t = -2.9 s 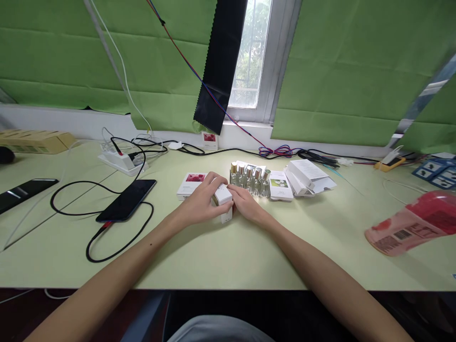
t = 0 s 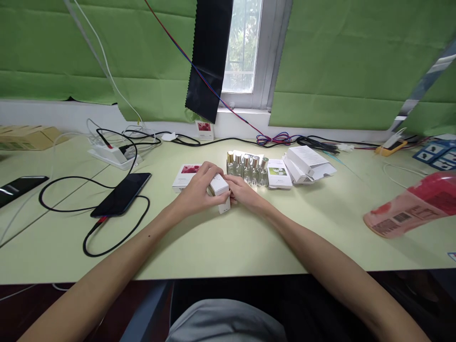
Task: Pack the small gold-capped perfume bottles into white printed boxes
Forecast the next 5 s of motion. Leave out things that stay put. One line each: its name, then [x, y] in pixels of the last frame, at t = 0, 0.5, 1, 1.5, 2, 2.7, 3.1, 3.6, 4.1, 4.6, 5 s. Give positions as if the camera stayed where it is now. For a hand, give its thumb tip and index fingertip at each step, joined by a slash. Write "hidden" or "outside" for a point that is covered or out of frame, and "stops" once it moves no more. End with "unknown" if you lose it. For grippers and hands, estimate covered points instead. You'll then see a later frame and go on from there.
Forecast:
white box with yellow picture: [221, 193] [220, 192] [220, 192] [220, 187] [222, 186] [222, 185] [231, 189] [181, 164] [186, 167] stops
left hand: [225, 191]/[224, 181] [224, 191]/[223, 178] [224, 191]/[225, 176] [229, 192]/[220, 163] [228, 187]/[222, 171] [229, 190]/[226, 181] [235, 200]/[236, 183] [188, 157]/[175, 152] [188, 161]/[181, 153] [189, 163]/[191, 159] [184, 161]/[185, 160]
right hand: [219, 182]/[225, 188] [221, 176]/[227, 189] [218, 177]/[225, 187] [216, 188]/[224, 181] [226, 180]/[223, 173] [237, 170]/[226, 174] [249, 164]/[238, 173] [249, 163]/[239, 173] [240, 166]/[235, 180] [227, 174]/[233, 189] [258, 155]/[252, 159]

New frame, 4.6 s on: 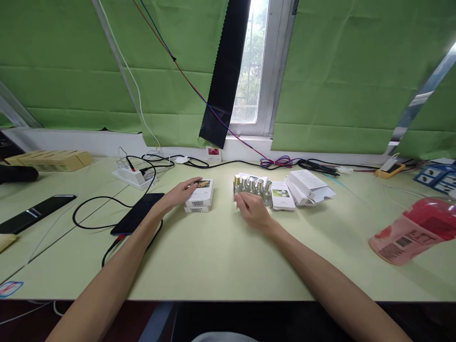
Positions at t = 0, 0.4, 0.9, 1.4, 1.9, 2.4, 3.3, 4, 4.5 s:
row of small perfume bottles: [252, 188] [252, 188] [252, 188] [252, 189] [243, 188] [236, 187] stops
left hand: [202, 185]/[203, 180] [198, 182]/[198, 181] [243, 221]/[233, 232] [236, 214]/[225, 227] [239, 219]/[228, 231] [238, 217]/[243, 211] [235, 214]/[238, 214] [234, 213]/[235, 212] [237, 216]/[236, 217]
right hand: [237, 195]/[242, 209] [264, 179]/[259, 182] [274, 174]/[271, 178] [268, 179]/[265, 186] [260, 181]/[257, 189] [255, 186]/[251, 196] [252, 187]/[249, 197] [247, 189]/[245, 196] [245, 191]/[242, 198]

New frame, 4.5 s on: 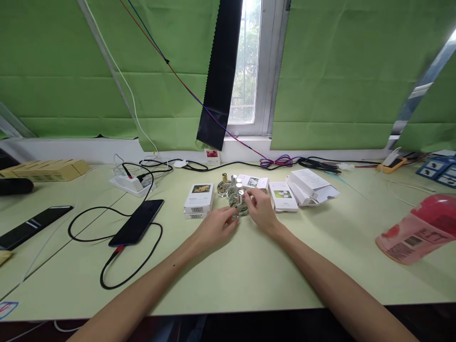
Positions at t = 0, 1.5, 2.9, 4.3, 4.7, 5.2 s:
white box with dark green picture: [254, 182] [257, 174] [226, 185] [226, 209] stops
left hand: [238, 220]/[238, 221] [241, 229]/[241, 234] [230, 205]/[215, 182] [238, 215]/[232, 188] [239, 215]/[227, 188] [236, 208]/[221, 191]
right hand: [246, 194]/[244, 201] [263, 193]/[269, 176] [251, 199]/[245, 182] [246, 203]/[241, 193] [247, 193]/[245, 194] [239, 199]/[241, 199]

